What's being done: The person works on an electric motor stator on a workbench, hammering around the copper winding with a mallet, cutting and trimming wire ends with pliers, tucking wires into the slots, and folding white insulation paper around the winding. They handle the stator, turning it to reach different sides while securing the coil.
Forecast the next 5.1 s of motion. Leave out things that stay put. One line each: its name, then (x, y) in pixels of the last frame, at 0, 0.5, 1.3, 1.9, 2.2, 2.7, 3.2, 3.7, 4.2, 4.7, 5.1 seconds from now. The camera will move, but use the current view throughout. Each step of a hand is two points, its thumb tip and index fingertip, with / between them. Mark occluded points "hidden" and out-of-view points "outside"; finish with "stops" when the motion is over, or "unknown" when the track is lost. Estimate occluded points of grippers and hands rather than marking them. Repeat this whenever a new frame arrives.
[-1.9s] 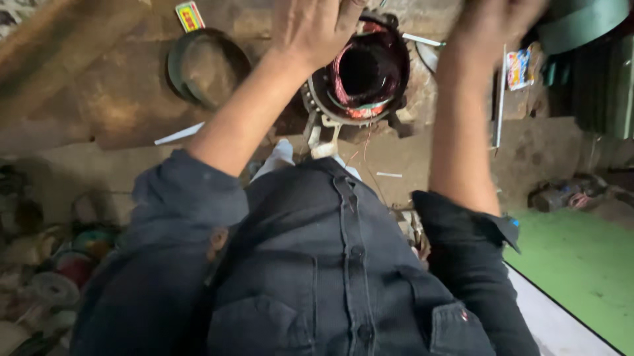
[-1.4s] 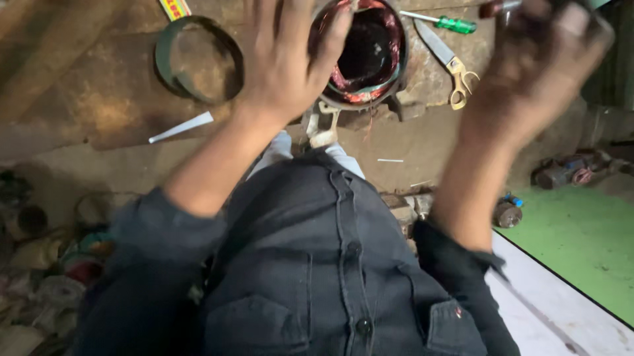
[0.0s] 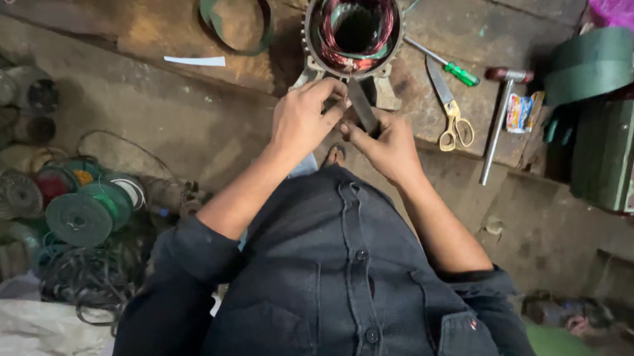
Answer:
flat metal scraper blade: (362, 105) (408, 86) (343, 113) (329, 114) (334, 122) (341, 134) hidden hidden hidden hidden hidden
copper lead wires: (348, 99) (344, 94) (335, 99) (337, 99) (334, 103) (340, 106) (336, 99) (337, 101) (332, 101) (339, 110) (329, 107)
left hand: (345, 102)/(342, 91) (318, 107)/(334, 96) (313, 131)/(313, 127) (315, 131)/(316, 116) (303, 135)/(315, 116) (322, 149)/(322, 133) (298, 138)/(314, 112) (308, 140)/(311, 124) (295, 139)/(311, 115) (326, 136)/(322, 128) (294, 141)/(312, 117)
right hand: (344, 128)/(348, 124) (401, 95)/(413, 88) (365, 127)/(371, 120) (356, 129)/(364, 123) (359, 133)/(363, 125) (355, 142)/(356, 129) (360, 136)/(330, 96) (350, 141)/(329, 104) (359, 131)/(339, 92) (356, 135)/(349, 95) (357, 130)/(343, 90)

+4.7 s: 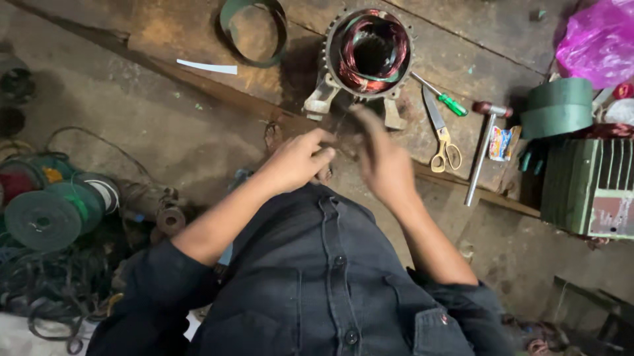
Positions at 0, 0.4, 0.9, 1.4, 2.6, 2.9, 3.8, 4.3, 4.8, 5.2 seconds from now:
flat metal scraper blade: hidden hidden hidden hidden hidden hidden hidden (391, 96) (352, 112) (381, 99)
copper lead wires: (341, 123) (334, 118) (337, 120) (332, 116) (333, 114) (337, 108) (337, 107) (336, 110) stops
left hand: (327, 146)/(324, 138) (300, 147)/(319, 126) (314, 145)/(320, 130) (305, 146)/(320, 132) (306, 145)/(319, 129) (311, 150)/(318, 135) (303, 144)/(315, 130) (324, 140)/(323, 131) (307, 149)/(321, 131) (330, 152)/(333, 140)
right hand: (357, 145)/(355, 108) (357, 141)/(348, 104) (356, 147)/(347, 110) (365, 142)/(346, 103) (363, 146)/(349, 107) (364, 146)/(344, 111) (356, 144)/(343, 107) (390, 132)/(398, 99) (358, 138)/(360, 128) (380, 127)/(384, 119)

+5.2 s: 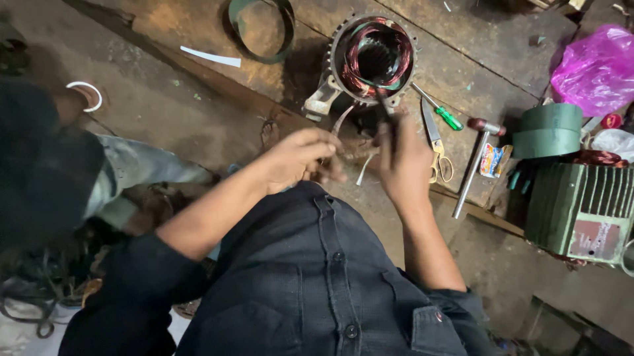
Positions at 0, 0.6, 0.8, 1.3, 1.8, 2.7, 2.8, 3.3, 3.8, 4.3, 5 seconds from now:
flat metal scraper blade: (382, 109) (351, 116) (351, 122) (340, 126) (370, 124) (349, 147) (357, 141) (353, 119) (340, 130) (327, 141) (359, 110)
copper lead wires: (341, 119) (340, 116) (343, 123) (342, 114) (343, 116) (354, 94) (353, 95) (346, 111) (341, 116) stops
left hand: (329, 156)/(333, 144) (309, 154)/(318, 141) (327, 160)/(330, 144) (311, 153)/(327, 134) (320, 147)/(316, 111) (351, 117)/(356, 120) (345, 118)/(351, 119) (306, 141)/(315, 141) (311, 155)/(312, 142) (317, 160)/(320, 155) (310, 151)/(319, 129)
right hand: (380, 136)/(384, 128) (352, 146)/(356, 138) (359, 148)/(363, 136) (348, 149)/(355, 136) (362, 135)/(373, 129) (342, 158)/(352, 150) (350, 152)/(360, 146) (358, 142)/(365, 133) (351, 140)/(355, 135) (340, 150)/(348, 142) (358, 143)/(364, 136)

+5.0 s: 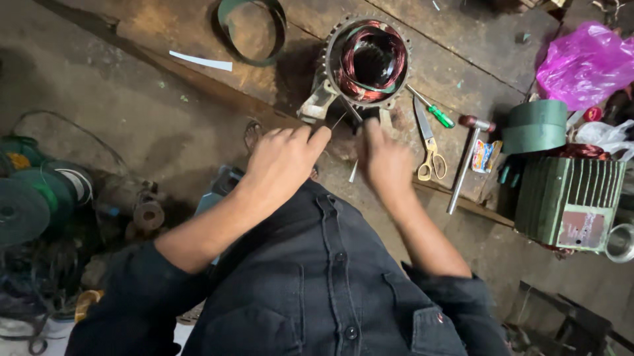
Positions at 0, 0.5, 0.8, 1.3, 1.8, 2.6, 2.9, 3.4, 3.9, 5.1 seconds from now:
flat metal scraper blade: (355, 114) (357, 120) (350, 110) (336, 131) (341, 127) (344, 117) (341, 127) (353, 109) (338, 126) (330, 123)
left hand: (309, 157)/(318, 135) (320, 143)/(318, 135) (306, 148)/(320, 134) (325, 147)/(325, 144) (310, 146)/(320, 133) (312, 144)/(320, 135) (313, 150)/(317, 137) (309, 148)/(323, 133) (331, 148)/(334, 143) (311, 148)/(328, 134)
right hand: (355, 146)/(361, 139) (357, 142)/(364, 139) (353, 143)/(357, 132) (345, 152)/(351, 138) (349, 151)/(351, 131) (352, 148)/(356, 132) (338, 150)/(347, 137) (351, 140)/(358, 129) (346, 146)/(355, 137) (357, 142)/(359, 131)

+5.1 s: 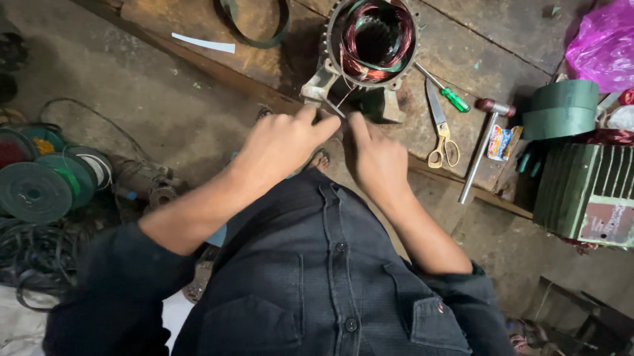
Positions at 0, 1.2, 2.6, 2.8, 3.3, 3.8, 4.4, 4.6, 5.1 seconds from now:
flat metal scraper blade: (336, 109) (348, 105) (451, 115) stops
copper lead wires: (344, 99) (342, 105) (342, 102) (349, 103) (362, 110) (365, 115) (361, 119) (358, 132) (362, 124)
left hand: (313, 135)/(332, 121) (311, 140)/(322, 128) (323, 97)/(322, 78) (352, 87)/(353, 77) (356, 99)/(367, 97) (352, 104)/(365, 100) (348, 107)/(366, 104) stops
right hand: (364, 129)/(366, 117) (350, 125)/(361, 116) (467, 117)/(481, 113) (391, 120)/(396, 122) (359, 120)/(362, 121) (358, 128)/(368, 122) (357, 123)/(369, 122) (350, 132)/(360, 134) (361, 134)/(359, 135)

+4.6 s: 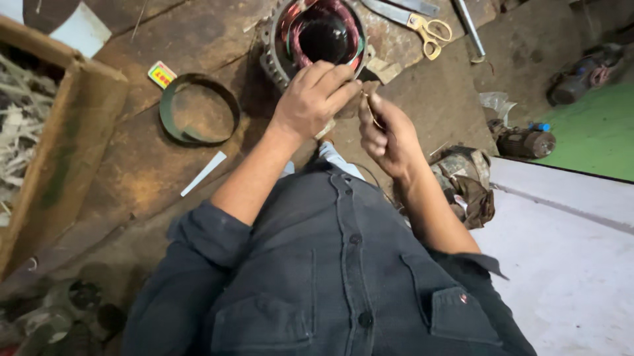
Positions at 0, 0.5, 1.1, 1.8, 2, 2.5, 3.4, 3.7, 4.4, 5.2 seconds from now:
copper lead wires: (369, 104) (365, 95) (368, 98) (369, 98) (370, 102) (369, 102) (374, 92) stops
cardboard box of insulation scraps: (42, 138) (42, 138) (42, 138) (42, 138) (42, 138) (42, 138) (42, 138) outside outside (46, 85)
left hand: (346, 97)/(356, 82) (344, 98)/(356, 82) (343, 98)/(355, 82) (341, 98)/(355, 82) (341, 99)/(354, 83) (341, 100)/(354, 83) (164, 95)/(119, 67) outside outside unknown
right hand: (362, 109)/(368, 101) (370, 101)/(368, 101) (387, 104)/(390, 106) (376, 103)/(376, 103) (389, 108)/(390, 112) (390, 112)/(393, 118) (391, 133)/(386, 135) (390, 121)/(388, 120) (375, 102)/(380, 96) (395, 118)/(398, 111)

